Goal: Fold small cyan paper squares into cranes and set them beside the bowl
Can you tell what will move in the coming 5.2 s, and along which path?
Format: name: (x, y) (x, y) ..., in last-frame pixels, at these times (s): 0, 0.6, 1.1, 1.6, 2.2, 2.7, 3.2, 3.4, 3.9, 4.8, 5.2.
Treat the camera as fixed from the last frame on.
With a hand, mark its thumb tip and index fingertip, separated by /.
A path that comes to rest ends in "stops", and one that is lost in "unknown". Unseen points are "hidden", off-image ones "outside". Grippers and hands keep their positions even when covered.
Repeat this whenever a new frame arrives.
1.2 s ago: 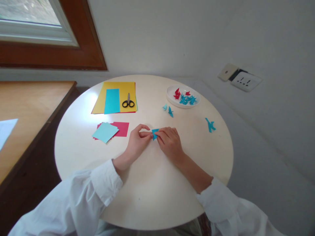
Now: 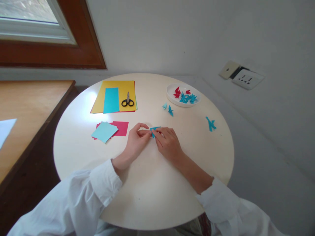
right hand: (156, 135)/(150, 132) (157, 134)/(153, 129) (157, 130)/(157, 130) (157, 131)/(156, 131) (158, 130)/(158, 131) (158, 130)/(158, 131) (157, 130)/(157, 131) (157, 130)/(158, 130) (157, 129)/(158, 130) (157, 129)/(157, 130) (156, 131)/(157, 132)

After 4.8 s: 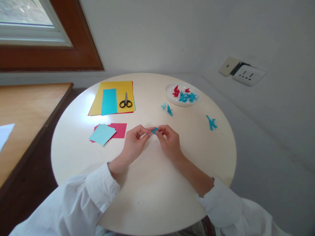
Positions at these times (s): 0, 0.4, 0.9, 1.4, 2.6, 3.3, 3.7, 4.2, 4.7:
left hand: (154, 133)/(150, 136) (152, 131)/(146, 133) (154, 132)/(152, 130) (152, 131)/(149, 133) (151, 130)/(148, 133) (152, 132)/(150, 135) (154, 132)/(152, 137) (156, 137)/(153, 143) (155, 133)/(154, 142)
right hand: (155, 131)/(156, 131) (154, 132)/(156, 133) (153, 135)/(153, 136) (153, 134)/(153, 134) (151, 134)/(152, 135) (149, 136)/(150, 138) (152, 133)/(152, 138) (155, 131)/(155, 135) (156, 130)/(156, 133)

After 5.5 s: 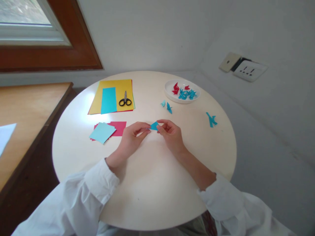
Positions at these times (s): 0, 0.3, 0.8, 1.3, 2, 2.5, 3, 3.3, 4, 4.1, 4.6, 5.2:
left hand: (150, 131)/(150, 128) (149, 130)/(149, 129) (148, 129)/(149, 130) (147, 128)/(148, 129) (153, 130)/(150, 129) (153, 131)/(151, 131) (153, 132)/(152, 134) (153, 131)/(151, 133) (154, 129)/(152, 131) (153, 128)/(153, 134) (153, 130)/(153, 136) (155, 130)/(155, 136)
right hand: (156, 126)/(157, 122) (153, 129)/(154, 121) (152, 130)/(152, 127) (152, 132)/(153, 128) (155, 129)/(156, 128) (155, 128)/(155, 129) (154, 130)/(154, 131) (155, 128)/(155, 130) (157, 129)/(156, 129) (157, 129)/(156, 129) (155, 129)/(155, 129) (154, 130)/(154, 131)

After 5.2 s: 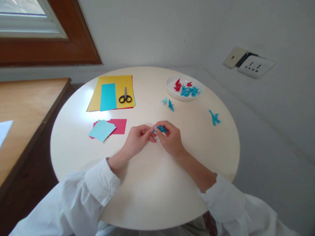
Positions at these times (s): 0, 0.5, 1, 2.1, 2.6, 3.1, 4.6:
folded cyan origami paper: (160, 129) (160, 128) (154, 128) (149, 129) stops
left hand: (157, 129)/(156, 135) (157, 129)/(156, 135) (154, 129)/(152, 134) (152, 126)/(152, 129) (154, 129)/(154, 128) (151, 128)/(150, 129) (152, 131)/(149, 131)

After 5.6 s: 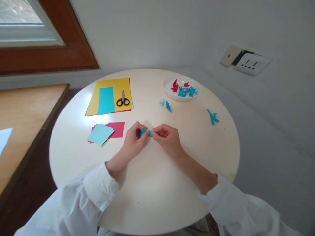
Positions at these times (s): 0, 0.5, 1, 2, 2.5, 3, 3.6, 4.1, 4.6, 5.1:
folded cyan origami paper: (146, 133) (146, 132) (150, 130) (153, 129) (153, 127) (152, 128) (150, 129) stops
right hand: (150, 133)/(154, 134) (152, 130)/(154, 125) (152, 131)/(155, 128) (154, 130)/(156, 130) (153, 130)/(155, 129) (154, 131)/(152, 132) (153, 131)/(146, 131) (154, 132)/(145, 130) (155, 128)/(154, 127) (154, 128)/(154, 129)

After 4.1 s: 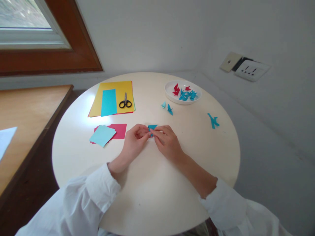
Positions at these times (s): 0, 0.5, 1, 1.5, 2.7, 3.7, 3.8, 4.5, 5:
left hand: (152, 133)/(148, 131) (149, 135)/(149, 133) (149, 134)/(150, 132) (149, 133)/(149, 133) (153, 131)/(147, 132) (152, 133)/(151, 131) (151, 132)/(151, 129) (150, 131)/(150, 130) (151, 131)/(147, 122)
right hand: (156, 134)/(147, 132) (156, 130)/(156, 130) (155, 131)/(155, 131) (155, 132)/(154, 133) (152, 132)/(153, 133) (153, 132)/(152, 132) (153, 133)/(152, 132) (154, 131)/(155, 131) (158, 127)/(161, 127)

